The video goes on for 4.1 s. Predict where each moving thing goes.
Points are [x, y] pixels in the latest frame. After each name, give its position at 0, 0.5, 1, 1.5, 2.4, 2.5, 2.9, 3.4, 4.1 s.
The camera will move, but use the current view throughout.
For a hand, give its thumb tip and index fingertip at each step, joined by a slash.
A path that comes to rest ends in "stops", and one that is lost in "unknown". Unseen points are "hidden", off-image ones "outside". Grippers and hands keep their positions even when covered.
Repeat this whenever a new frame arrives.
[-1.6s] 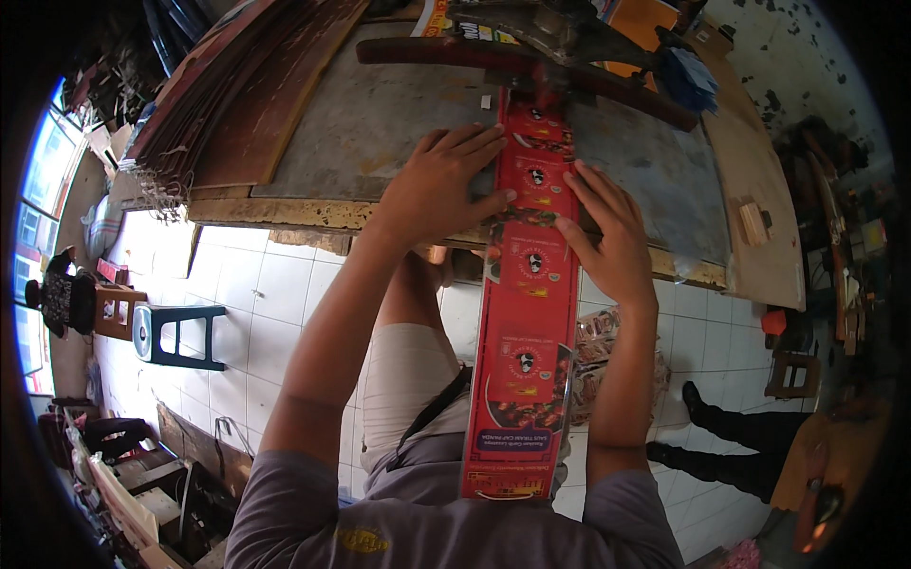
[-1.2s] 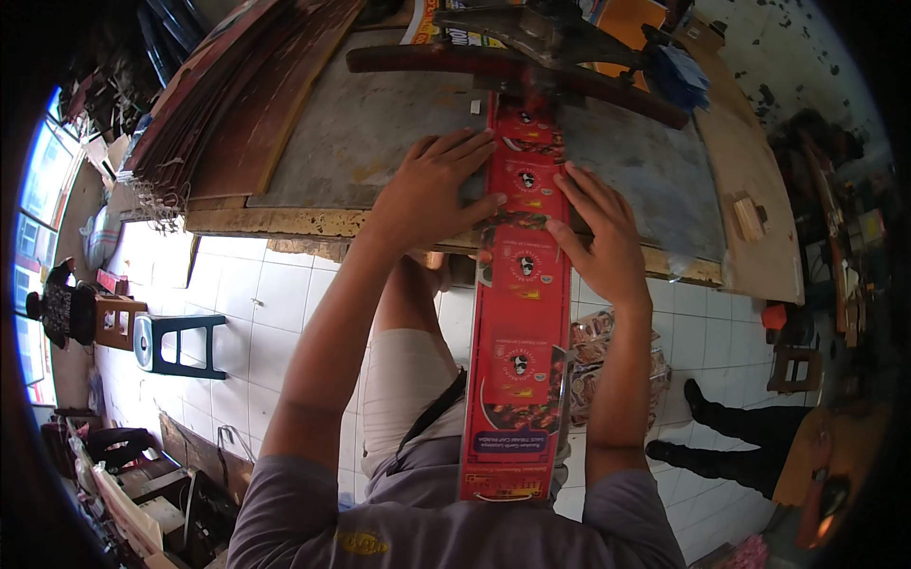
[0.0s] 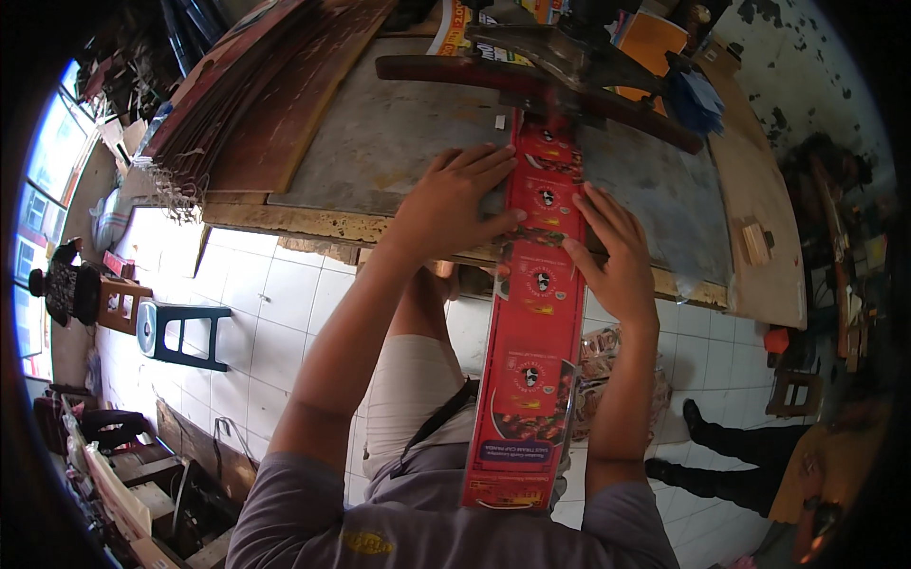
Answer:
wooden block with dark metal plate: [756, 242] [756, 242] [756, 239] [745, 230] [548, 247] stops
left hand: [516, 216]/[512, 157] [517, 216]/[514, 156] [511, 217]/[511, 161] [451, 257]/[450, 214] [439, 278]/[424, 238] [437, 278]/[423, 237] stops
right hand: [566, 242]/[580, 197] [567, 242]/[581, 197] [741, 235]/[756, 222] [737, 247]/[746, 226] [651, 255]/[663, 230] [649, 251]/[658, 229] [664, 249]/[665, 234] [656, 261]/[660, 234] [686, 238]/[682, 228]

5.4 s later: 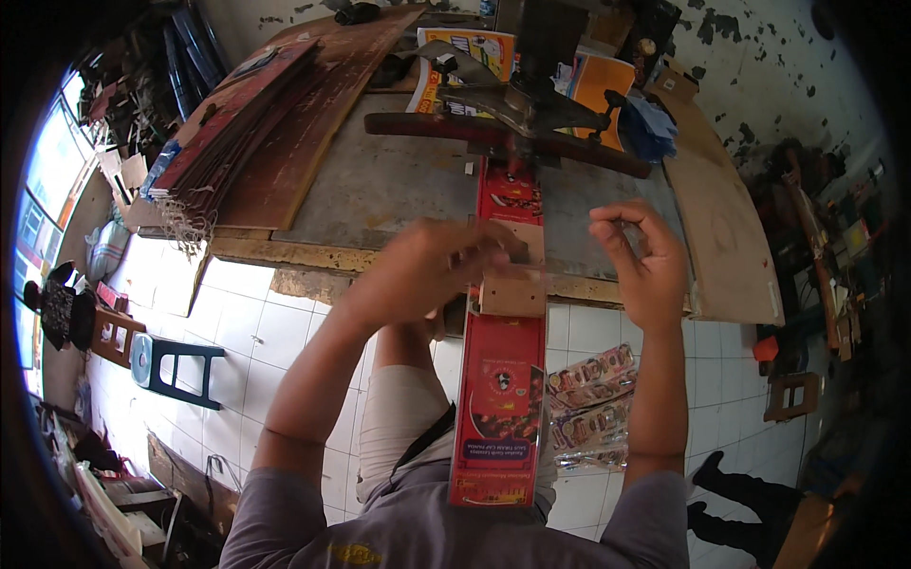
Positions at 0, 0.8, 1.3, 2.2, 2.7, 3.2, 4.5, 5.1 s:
wooden block with dark metal plate: [512, 272] [512, 272] [512, 272] [514, 276] [513, 275] [513, 273] [510, 268] [526, 247]
small clear plastic strip: [558, 265] [512, 252] [512, 256] [513, 256] [512, 256] [513, 255] hidden hidden
left hand: [498, 266]/[502, 240] [455, 248]/[466, 236] [455, 252]/[459, 249] [481, 278]/[487, 252] [481, 276]/[483, 254] [482, 272]/[483, 256] [458, 302]/[458, 276] [478, 289]/[482, 246]
right hand: [593, 229]/[593, 220] [571, 264]/[557, 245] [570, 272]/[555, 256] [543, 285]/[539, 251] [547, 284]/[540, 259] [541, 282]/[542, 263] [510, 331]/[511, 298] [526, 307]/[529, 271]

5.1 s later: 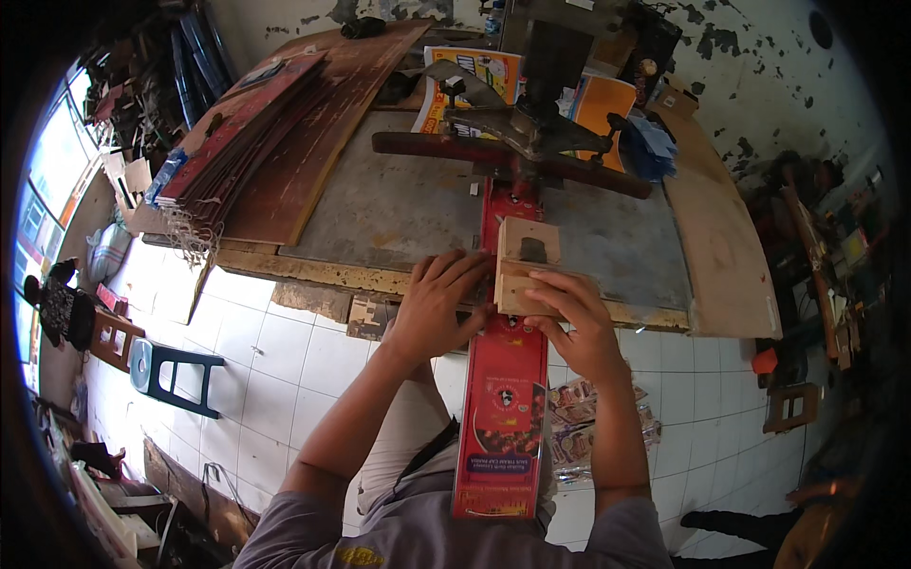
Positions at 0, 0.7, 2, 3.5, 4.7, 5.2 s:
wooden block with dark metal plate: [528, 267] [514, 236] [512, 211] stops
left hand: [480, 307]/[485, 265] [483, 305]/[482, 264] [479, 313]/[484, 266] [475, 310]/[482, 266] [482, 309]/[486, 267] [476, 246]/[474, 226]
right hand: [528, 325]/[531, 291] [519, 280]/[519, 254] [521, 235]/[522, 218] [547, 233]/[543, 214] [528, 233]/[525, 219] [526, 236]/[524, 217]

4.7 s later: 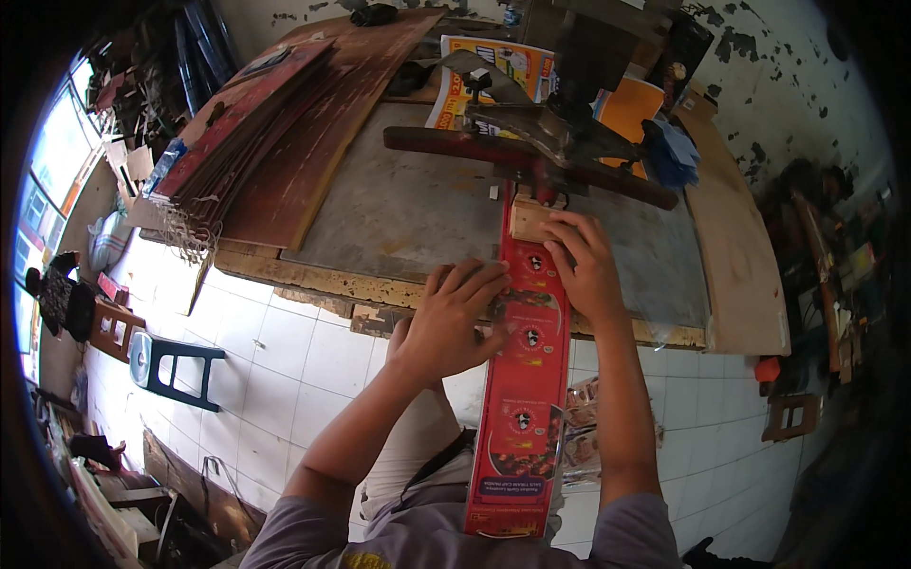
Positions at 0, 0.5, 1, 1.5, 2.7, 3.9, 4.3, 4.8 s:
wooden block with dark metal plate: [532, 218] [530, 219] [529, 219] [533, 221] [530, 219] [732, 290] stops
left hand: [498, 324]/[506, 280] [494, 255]/[492, 233] [490, 226]/[501, 200] [491, 221]/[500, 195] [489, 221]/[502, 192] [381, 311]/[360, 280] stops
right hand: [551, 244]/[548, 228] [548, 247]/[547, 226] [549, 246]/[547, 226] [550, 246]/[548, 225] [549, 245]/[548, 223] [729, 302]/[738, 295] [723, 314]/[733, 303] [576, 343]/[602, 327]

